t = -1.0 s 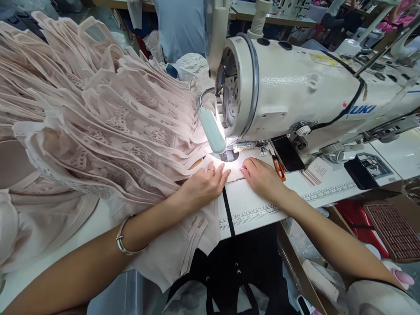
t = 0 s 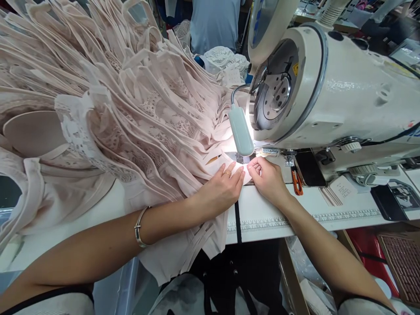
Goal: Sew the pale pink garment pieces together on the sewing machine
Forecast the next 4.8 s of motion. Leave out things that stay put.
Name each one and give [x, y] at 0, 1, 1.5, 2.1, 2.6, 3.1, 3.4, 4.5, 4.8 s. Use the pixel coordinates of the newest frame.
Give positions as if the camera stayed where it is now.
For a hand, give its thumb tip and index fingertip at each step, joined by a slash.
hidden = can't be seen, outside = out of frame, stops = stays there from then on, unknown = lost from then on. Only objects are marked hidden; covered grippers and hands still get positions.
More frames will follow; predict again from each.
pale pink lace garment: [210, 168] [211, 168] [211, 165] [211, 163] [210, 161] [208, 150] [208, 150] [211, 151] [211, 148]
left hand: [234, 182]/[243, 173] [240, 179]/[248, 170] [240, 176]/[248, 168] [240, 174]/[246, 166] [240, 171]/[245, 164] [231, 162]/[231, 166] [233, 164]/[231, 168] [233, 170]/[234, 171] [231, 170]/[235, 170]
right hand: [250, 165]/[250, 170] [259, 169]/[242, 162] [259, 169]/[241, 160] [256, 167]/[241, 161] [255, 166]/[241, 165] [257, 169]/[242, 170] [259, 169]/[242, 168] [255, 173]/[241, 176] [255, 174]/[239, 176]

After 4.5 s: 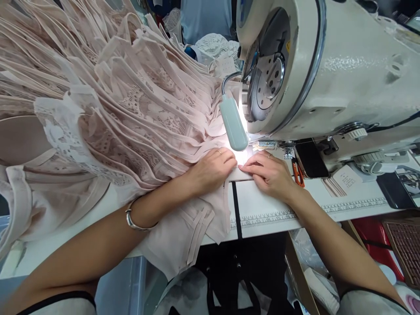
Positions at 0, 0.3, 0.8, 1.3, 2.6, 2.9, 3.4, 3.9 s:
pale pink lace garment: [207, 147] [207, 144] [205, 147] [205, 144] [210, 136] [207, 136] stops
small pale pink fabric tab: [241, 171] [242, 170] [241, 170] [242, 169] [247, 167] stops
left hand: [230, 165]/[232, 167] [229, 166]/[233, 166] [228, 167]/[235, 163] [227, 163]/[235, 160] [229, 156]/[228, 160] [236, 158]/[234, 145] stops
right hand: [253, 167]/[239, 171] [254, 169]/[238, 171] [255, 169]/[238, 169] [259, 166]/[239, 164] [255, 158]/[245, 148] [257, 160]/[247, 158] [261, 164]/[241, 155] [258, 163]/[240, 154]

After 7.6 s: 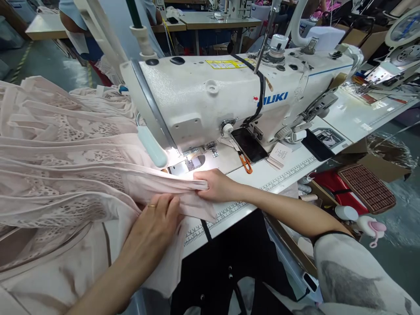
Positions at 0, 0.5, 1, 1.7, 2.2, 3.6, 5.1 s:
pale pink lace garment: [157, 179] [156, 178] [159, 194] [147, 184] [155, 183] [166, 183] [162, 182]
stack of pale pink lace garments: [66, 162] [69, 160] outside stops
small pale pink fabric tab: hidden hidden hidden [279, 153] [214, 170] [199, 174] [206, 174]
left hand: [175, 212]/[178, 209] [181, 203]/[194, 186] [174, 211]/[195, 199] [174, 194]/[192, 177] [181, 197]/[194, 182] [188, 189]/[195, 177] [191, 182]/[198, 174]
right hand: [198, 192]/[201, 187] [196, 191]/[194, 184] [195, 192]/[202, 191] [283, 150]/[280, 154] [219, 160]/[216, 160] [197, 168]/[199, 171] [205, 167]/[195, 168]

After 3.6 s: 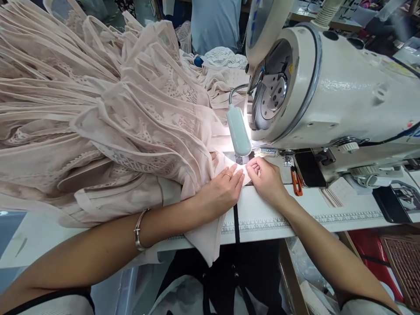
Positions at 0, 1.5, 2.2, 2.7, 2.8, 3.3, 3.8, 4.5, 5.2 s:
pale pink lace garment: [213, 166] [208, 163] [208, 161] [208, 158] [208, 157] [207, 145] [210, 145] [211, 149] [211, 146]
left hand: [234, 183]/[243, 174] [239, 178]/[246, 172] [238, 175]/[244, 170] [239, 172]/[244, 166] [239, 171]/[243, 167] [226, 161]/[226, 167] [228, 164]/[234, 164] [236, 168]/[233, 174] [225, 168]/[233, 171]
right hand: [248, 166]/[248, 170] [253, 168]/[241, 163] [252, 168]/[241, 163] [251, 167]/[243, 169] [252, 167]/[243, 169] [256, 169]/[241, 167] [262, 167]/[246, 165] [260, 169]/[246, 172] [255, 173]/[240, 176]

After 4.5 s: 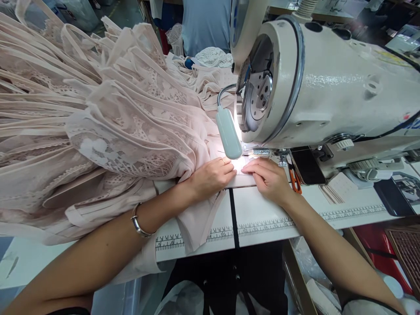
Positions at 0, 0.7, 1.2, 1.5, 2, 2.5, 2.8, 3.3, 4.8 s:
pale pink lace garment: [205, 152] [204, 149] [203, 141] [211, 154] [210, 152] [210, 151] [210, 152] [210, 150] [209, 147]
left hand: [232, 170]/[230, 176] [220, 171]/[229, 174] [225, 165]/[222, 167] [221, 173]/[223, 178] [225, 173]/[229, 178] [225, 174]/[229, 177] [227, 175]/[230, 176] [222, 175]/[233, 172] [230, 170]/[224, 174]
right hand: [256, 169]/[242, 174] [252, 174]/[236, 178] [252, 174]/[236, 177] [251, 173]/[237, 177] [255, 172]/[239, 175] [256, 172]/[240, 174] [256, 173]/[240, 174] [252, 175]/[238, 180] [254, 170]/[235, 162]

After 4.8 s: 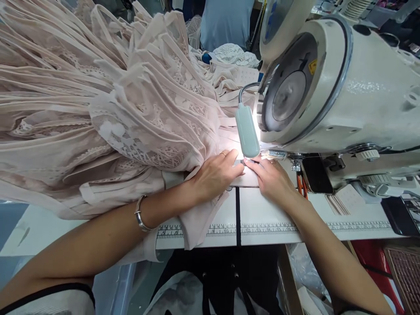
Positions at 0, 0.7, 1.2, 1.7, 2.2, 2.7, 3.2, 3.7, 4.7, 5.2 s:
pale pink lace garment: [220, 144] [220, 137] [219, 134] [216, 136] [216, 137] [217, 135] [221, 134] hidden hidden hidden
pale pink lace garment: hidden hidden hidden hidden hidden [204, 158] [212, 162] [213, 162] [213, 159] [214, 165]
small pale pink fabric tab: hidden hidden hidden hidden hidden hidden hidden [346, 194] [253, 175] [251, 175]
left hand: [239, 169]/[232, 172] [220, 159]/[226, 159] [224, 154]/[230, 156] unknown
right hand: [261, 172]/[243, 162] [261, 165]/[251, 162] [265, 169]/[248, 161] [263, 170]/[247, 160] [257, 168]/[246, 159] [256, 167]/[247, 158] [260, 165]/[250, 160] [343, 200]/[345, 202] [261, 175]/[259, 178] [254, 165]/[252, 170]

